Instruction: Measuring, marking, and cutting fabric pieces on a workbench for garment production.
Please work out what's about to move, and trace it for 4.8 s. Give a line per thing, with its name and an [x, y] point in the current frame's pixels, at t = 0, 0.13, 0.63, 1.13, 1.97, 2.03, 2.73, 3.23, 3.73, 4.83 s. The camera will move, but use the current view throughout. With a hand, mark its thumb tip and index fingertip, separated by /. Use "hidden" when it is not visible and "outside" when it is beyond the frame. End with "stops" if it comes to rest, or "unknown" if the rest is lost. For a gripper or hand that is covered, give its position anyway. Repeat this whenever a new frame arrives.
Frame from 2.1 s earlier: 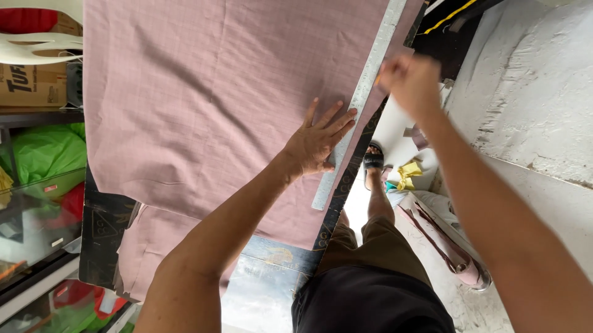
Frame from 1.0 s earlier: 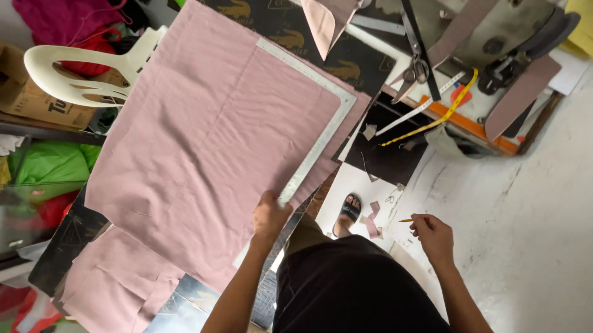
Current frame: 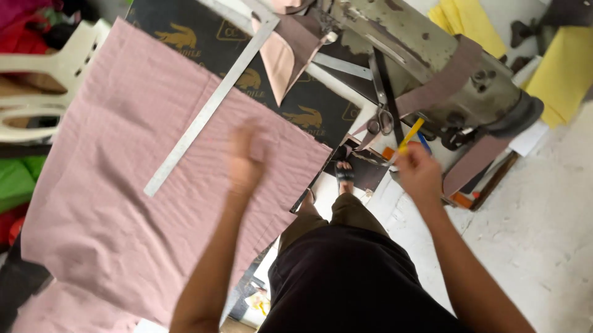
yellow measuring tape: [410, 135] [386, 147] [383, 134] [357, 173] [318, 153] [318, 153] [319, 155] [318, 151] stops
left hand: [257, 140]/[258, 125] [342, 169]/[358, 162] [283, 232]/[284, 232] [229, 281]/[226, 276] [313, 162]/[301, 156] [317, 162]/[301, 155] [319, 161]/[301, 152] [319, 156]/[300, 146] [319, 155]/[299, 146] [318, 158]/[295, 149]
right hand: [397, 159]/[398, 160] [362, 204]/[361, 203] unknown

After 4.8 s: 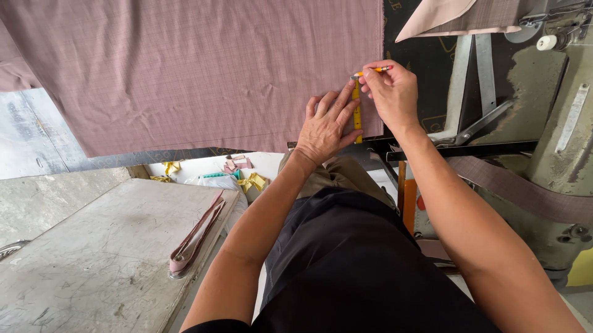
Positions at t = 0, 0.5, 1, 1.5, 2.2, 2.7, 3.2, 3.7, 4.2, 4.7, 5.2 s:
yellow pencil: [372, 71] hidden hidden hidden hidden [254, 158] [242, 85] [248, 105] [253, 113] [171, 136] [139, 145]
yellow measuring tape: [358, 113] [356, 113] [357, 114] [259, 129] [246, 128] [244, 125] [246, 125] [241, 127] [156, 143] [127, 141] [131, 139]
left hand: [361, 130]/[355, 100] [361, 130]/[355, 89] [362, 133]/[354, 93] [269, 145]/[258, 113] [249, 142]/[240, 111] [251, 142]/[241, 109] [251, 143]/[241, 109] [249, 145]/[239, 110] [169, 155]/[153, 124] [140, 157]/[125, 126] [145, 154]/[127, 123]
right hand: [366, 71]/[363, 70] [374, 91]/[378, 101] [350, 145]/[352, 149] [267, 160]/[264, 168] [250, 157]/[248, 160] [257, 143]/[250, 148] [236, 79]/[235, 82] [239, 105]/[236, 97] [249, 111]/[246, 103] [168, 136]/[166, 127] [134, 144]/[129, 135]

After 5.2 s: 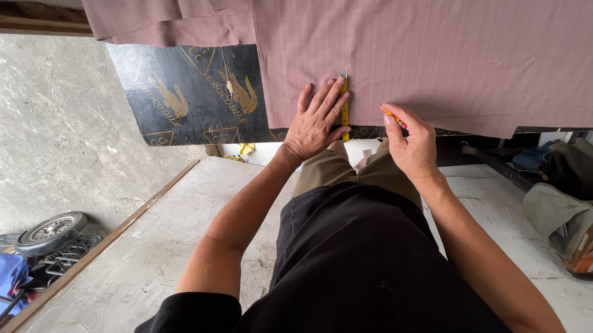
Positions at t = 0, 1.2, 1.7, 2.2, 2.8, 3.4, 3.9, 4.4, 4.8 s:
yellow pencil: [394, 117] hidden [486, 187] hidden hidden hidden outside outside outside
yellow measuring tape: [346, 111] [344, 109] [226, 102] [294, 11] outside [576, 83] [457, 88] [441, 93] [428, 86]
left hand: [353, 129]/[350, 92] [351, 127]/[347, 88] [243, 134]/[246, 126] outside outside/[580, 83] [532, 85]/[506, 91] [259, 103]/[248, 108] [261, 107]/[248, 115] [263, 106]/[248, 108]
right hand: [385, 116]/[382, 105] [377, 76]/[380, 81] [495, 183]/[474, 184] [559, 197]/[537, 192] outside outside outside outside [517, 290]/[498, 297]

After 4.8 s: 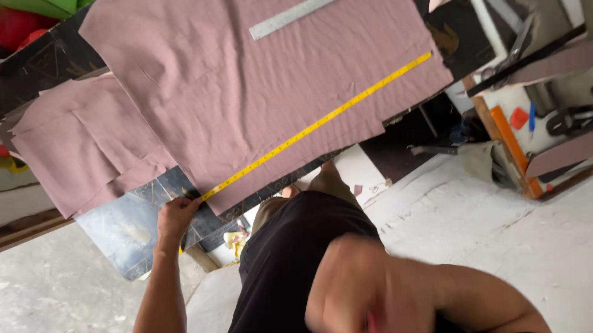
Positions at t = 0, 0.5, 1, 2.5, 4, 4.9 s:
yellow pencil: [374, 320] [322, 144] [302, 138] [292, 142] [256, 167] hidden
yellow measuring tape: [315, 126] [321, 122] [326, 121] [324, 122] [317, 126] [310, 126]
left hand: [202, 201]/[194, 209] [200, 200]/[193, 207] [200, 201]/[193, 207] [199, 201]/[193, 208] [198, 201]/[192, 207] [239, 154]/[225, 150]
right hand: [380, 222]/[379, 236] [322, 131]/[312, 139] [299, 136]/[293, 137] [287, 142]/[282, 142] [249, 168]/[245, 166] [242, 182]/[249, 185]

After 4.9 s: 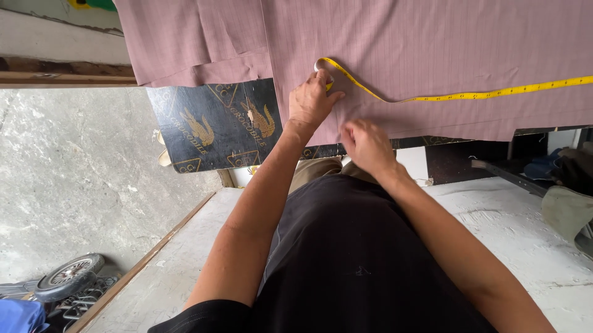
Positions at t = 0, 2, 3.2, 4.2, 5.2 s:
yellow measuring tape: [435, 98] outside outside stops
black straight ruler: hidden outside outside [536, 82] [532, 75]
right hand: [340, 130]/[343, 136] outside outside outside outside

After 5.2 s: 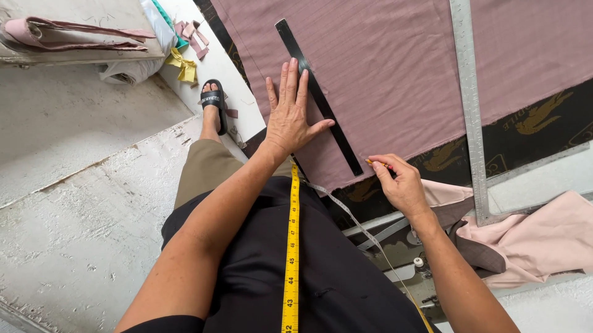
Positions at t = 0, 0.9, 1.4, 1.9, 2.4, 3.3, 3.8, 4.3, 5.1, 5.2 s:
yellow pencil: [379, 164] [375, 169] [377, 167] [376, 168] [373, 168] [362, 150] [355, 139] [336, 101] [302, 31] [299, 27]
black straight ruler: [320, 98] [320, 101] [320, 98] [320, 98] [318, 99] [314, 95] [315, 97] [314, 100] outside outside
left hand: [337, 122]/[305, 70] [336, 128]/[310, 75] [342, 130]/[309, 75] [342, 131]/[310, 75] [338, 134]/[308, 74] [333, 133]/[307, 73] [334, 132]/[306, 74] [331, 130]/[303, 71] [273, 13]/outside [271, 13]/outside
right hand: [376, 164]/[368, 159] [368, 167]/[364, 167] [371, 166]/[365, 166] [372, 166]/[368, 169] [364, 168]/[365, 167] [347, 145]/[341, 143] [348, 134]/[344, 136] [293, 32]/[295, 38] [290, 30]/[291, 32] [288, 26]/[288, 30]

